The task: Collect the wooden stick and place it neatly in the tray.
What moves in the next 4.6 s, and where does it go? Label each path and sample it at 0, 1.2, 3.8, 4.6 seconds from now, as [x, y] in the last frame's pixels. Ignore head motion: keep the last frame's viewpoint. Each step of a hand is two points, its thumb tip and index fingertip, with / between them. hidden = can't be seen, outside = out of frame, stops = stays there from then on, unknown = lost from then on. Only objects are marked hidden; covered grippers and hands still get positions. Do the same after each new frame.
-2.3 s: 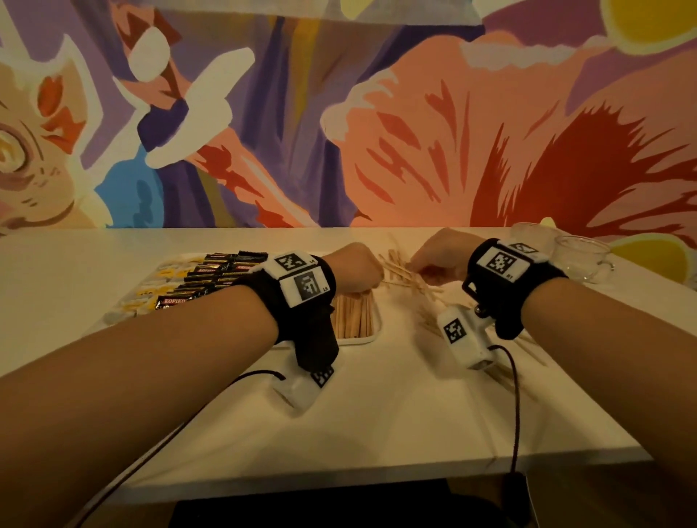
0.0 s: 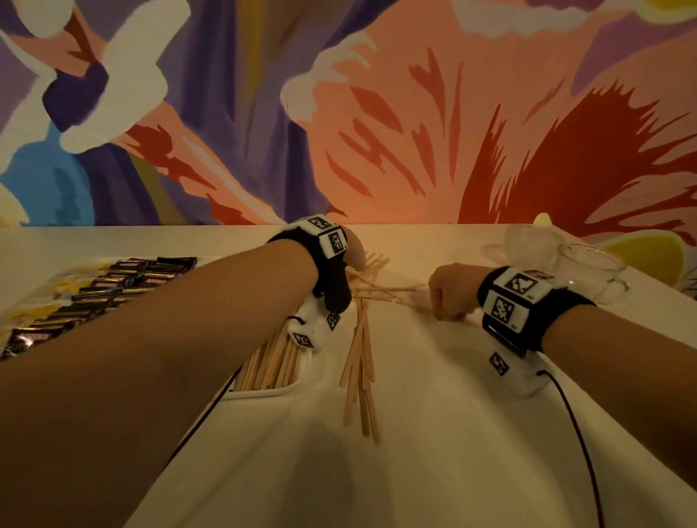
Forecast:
bunch of wooden stir sticks: [365, 316] [369, 323] [371, 339] [373, 336]
left hand: [358, 257]/[347, 257] [349, 270]/[355, 272] [397, 281]/[392, 267] [392, 273]/[399, 273]
right hand: [438, 315]/[442, 309] [377, 308]/[382, 305] [441, 276]/[438, 276] [451, 274]/[451, 270]

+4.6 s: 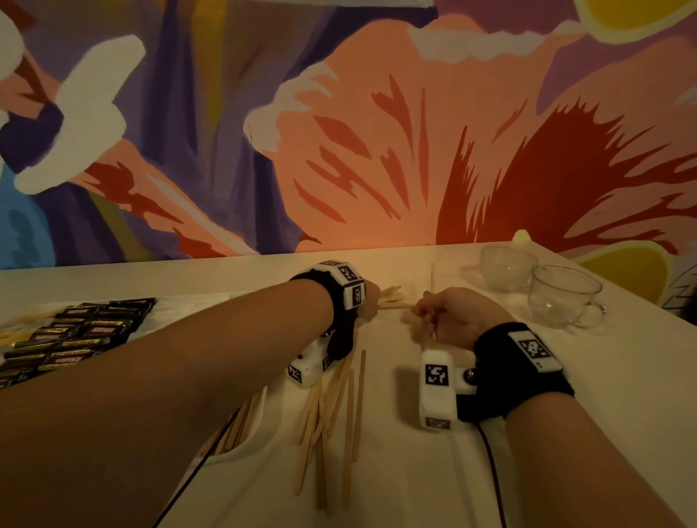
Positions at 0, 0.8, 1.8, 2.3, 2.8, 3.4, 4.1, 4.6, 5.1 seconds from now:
bunch of wooden stir sticks: [343, 376] [324, 352] [315, 385] [310, 405] [321, 389] [275, 334] [207, 345] [199, 351] [169, 323]
left hand: [363, 304]/[367, 306] [327, 310]/[335, 308] unknown
right hand: [422, 304]/[421, 300] [374, 305]/[375, 299] unknown

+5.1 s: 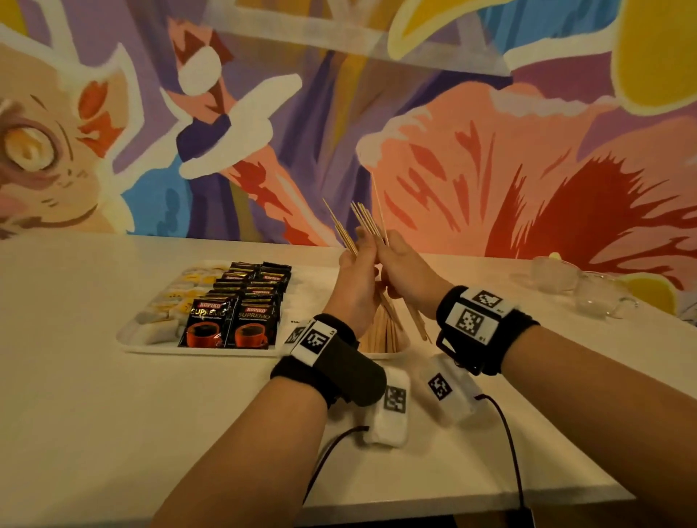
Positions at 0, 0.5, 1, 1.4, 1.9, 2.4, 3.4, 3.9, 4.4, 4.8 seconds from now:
bunch of wooden stir sticks: [376, 261] [365, 242] [371, 256] [386, 272] [396, 258] [407, 239] [443, 243] [443, 259] [402, 269] [385, 300]
left hand: [360, 222]/[377, 240] [388, 238]/[402, 244] [383, 253]/[403, 255] [368, 248]/[382, 250] [392, 239]/[404, 235] [416, 227]/[418, 233] [474, 240]/[451, 217] [463, 203]/[459, 177] [412, 193]/[409, 190] [365, 253]/[357, 269]
right hand: [367, 230]/[363, 245] [373, 254]/[365, 241] [388, 281]/[390, 241] [393, 260]/[407, 258] [448, 267]/[408, 284] [433, 278]/[403, 278] [436, 266]/[421, 261] [435, 275]/[418, 268] [388, 265]/[377, 259] [376, 306]/[366, 301]

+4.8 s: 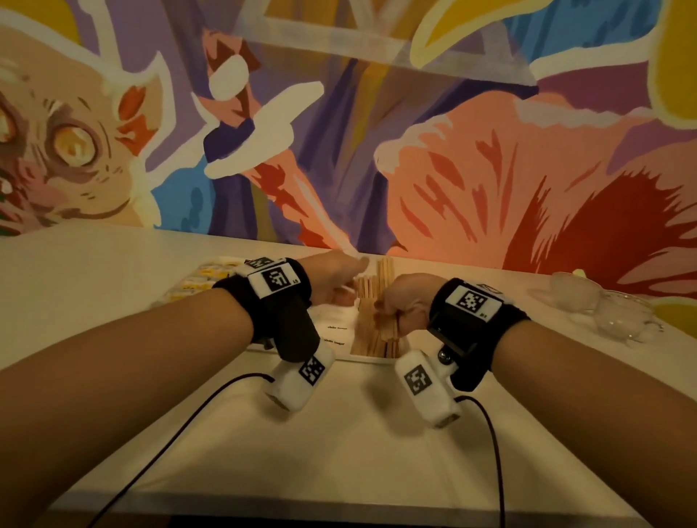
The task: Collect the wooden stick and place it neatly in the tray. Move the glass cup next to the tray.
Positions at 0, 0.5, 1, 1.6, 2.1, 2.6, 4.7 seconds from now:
bunch of wooden stir sticks: [386, 305] [289, 282] [183, 256] stops
white tray with sachets: [278, 307] [278, 307] [278, 307] [278, 307] [284, 309] [210, 271] [132, 253]

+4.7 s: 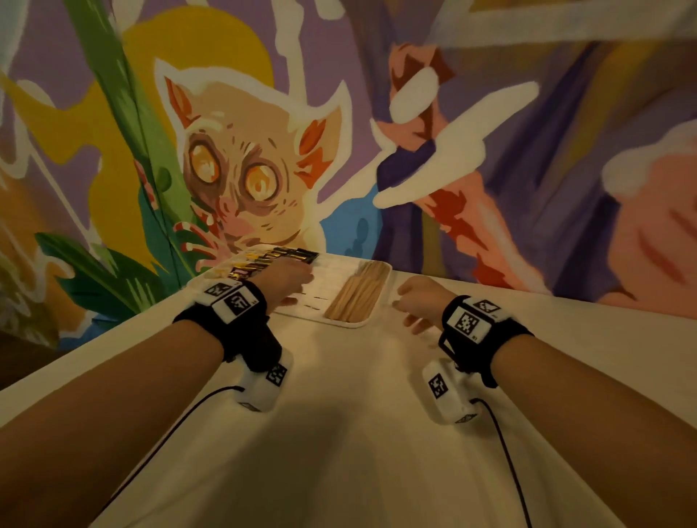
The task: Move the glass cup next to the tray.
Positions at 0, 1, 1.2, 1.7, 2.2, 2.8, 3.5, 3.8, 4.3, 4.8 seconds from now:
clear glass cup: hidden outside outside outside outside outside [576, 315] [418, 303] [403, 294] [403, 292]
frosted glass cup: outside outside outside outside outside outside [614, 297] [454, 287] [416, 271] [415, 266]
left hand: [308, 274]/[314, 273] outside outside outside outside outside [552, 318]/[565, 337] [413, 309]/[421, 323] [399, 302]/[408, 318] [396, 297]/[403, 313]
right hand: [397, 302]/[397, 298] outside outside outside outside outside [611, 299]/[616, 299] [459, 281]/[455, 292] [410, 274]/[411, 280] [419, 264]/[418, 277]

